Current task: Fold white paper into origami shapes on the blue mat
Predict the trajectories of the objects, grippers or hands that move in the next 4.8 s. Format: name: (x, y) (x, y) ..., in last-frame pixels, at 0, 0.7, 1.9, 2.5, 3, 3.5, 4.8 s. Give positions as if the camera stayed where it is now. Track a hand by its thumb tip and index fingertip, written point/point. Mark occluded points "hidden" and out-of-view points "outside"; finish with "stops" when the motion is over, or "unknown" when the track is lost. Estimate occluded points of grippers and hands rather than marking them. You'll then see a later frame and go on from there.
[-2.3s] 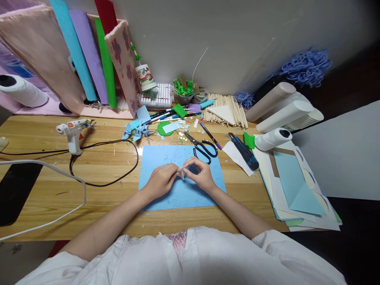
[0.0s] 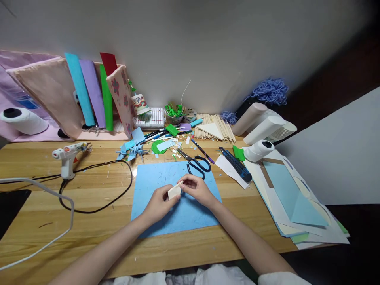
left hand: (180, 195)/(177, 199) (175, 185)/(173, 200) (172, 181)/(169, 191) (171, 181)/(168, 191) (175, 196)/(171, 182) (168, 183)/(169, 180) (168, 183)/(168, 186)
right hand: (180, 185)/(178, 183) (173, 201)/(170, 202) (179, 197)/(172, 201) (177, 193)/(170, 197) (172, 192)/(173, 196) (172, 191)/(172, 196) (171, 192)/(170, 195)

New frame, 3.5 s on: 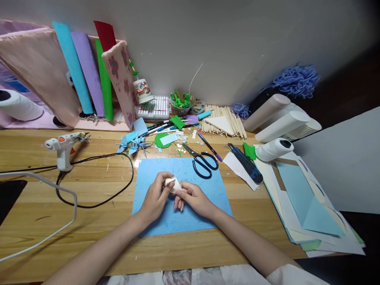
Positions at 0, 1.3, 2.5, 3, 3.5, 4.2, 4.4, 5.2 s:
small folded white origami paper: (174, 185) (175, 185) (178, 192) (182, 186) (176, 185) (174, 192) (175, 193) (177, 191)
left hand: (172, 181)/(173, 178) (172, 182)/(172, 185) (179, 188)/(174, 178) (180, 188)/(183, 183) (176, 181)/(175, 186) (175, 186)/(177, 186) (176, 188)/(177, 189) (184, 204)/(182, 189)
right hand: (176, 190)/(176, 195) (175, 192)/(174, 194) (181, 185)/(185, 191) (186, 183)/(193, 190) (174, 209)/(174, 191) (180, 214)/(176, 199) (180, 216)/(176, 200) (183, 188)/(180, 190)

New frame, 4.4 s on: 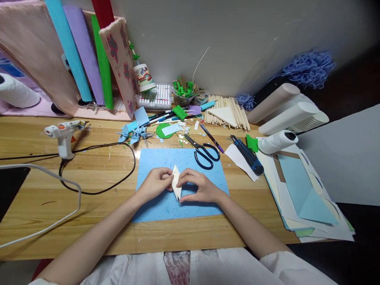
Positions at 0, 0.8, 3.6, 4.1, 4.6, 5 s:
small folded white origami paper: (176, 182) (178, 180) (181, 174) (181, 175) (185, 171) (181, 179)
left hand: (177, 178)/(179, 178) (186, 192)/(184, 178) unknown
right hand: (181, 203)/(178, 189) (185, 178)/(181, 179) (185, 171)/(188, 174) (185, 171)/(188, 175) (188, 169)/(188, 173) (184, 173)/(182, 170)

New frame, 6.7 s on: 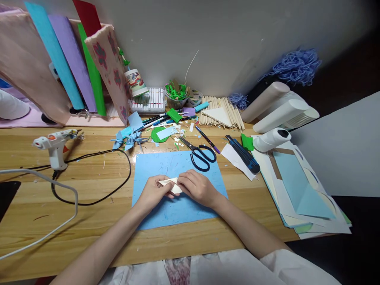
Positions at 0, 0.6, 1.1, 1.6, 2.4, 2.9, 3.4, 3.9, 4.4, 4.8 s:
small folded white origami paper: (173, 185) (174, 184) (176, 183) (173, 183) (172, 181) (176, 178) stops
left hand: (177, 182)/(176, 186) (176, 180)/(176, 186) (174, 182)/(177, 187) (174, 180)/(175, 176) (176, 182)/(171, 175) stops
right hand: (180, 184)/(178, 184) (181, 184)/(180, 180) (182, 180)/(180, 183) (184, 189)/(177, 186) (177, 185)/(178, 186) (179, 182)/(187, 172) (177, 182)/(177, 179) (180, 181)/(177, 180) (179, 180)/(176, 181) (179, 180)/(176, 185)

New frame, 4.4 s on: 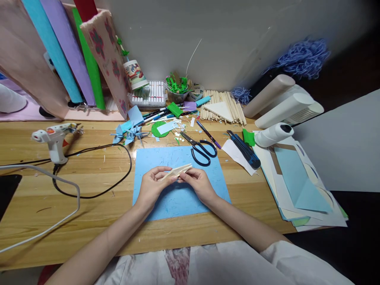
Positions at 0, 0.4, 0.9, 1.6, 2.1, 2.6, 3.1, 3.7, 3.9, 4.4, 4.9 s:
small folded white origami paper: (176, 172) (176, 171) (176, 173) (174, 172) (172, 177) (173, 178) (173, 177) (173, 180) stops
left hand: (177, 178)/(172, 170) (176, 176)/(171, 171) (179, 178)/(174, 170) (178, 176)/(176, 175) (178, 177)/(180, 179) (178, 178)/(180, 182) (177, 177)/(179, 180) (177, 179)/(179, 183) stops
right hand: (180, 174)/(176, 175) (179, 174)/(177, 179) (181, 174)/(181, 183) (183, 170)/(179, 172) (180, 176)/(175, 174) (179, 177)/(178, 176) stops

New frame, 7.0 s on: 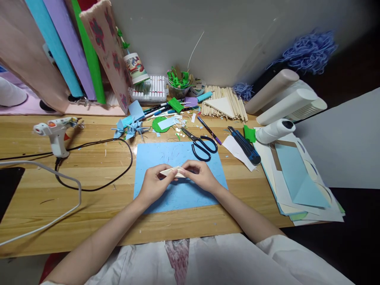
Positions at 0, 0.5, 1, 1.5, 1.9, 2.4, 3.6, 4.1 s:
small folded white origami paper: (175, 173) (177, 170) (174, 172) (174, 169) (173, 169) (173, 171) (177, 164) (181, 167)
left hand: (177, 171)/(178, 175) (174, 167)/(179, 170) (177, 172)/(175, 164) (178, 171)/(174, 162) (179, 173)/(174, 163) (177, 170)/(174, 162) (178, 170)/(168, 168) (183, 174)/(171, 170)
right hand: (180, 171)/(180, 174) (184, 169)/(182, 172) (183, 176)/(178, 176) (181, 172)/(180, 172) (181, 171)/(180, 171) (180, 172)/(178, 173) (180, 166)/(183, 161) (186, 162)/(186, 172)

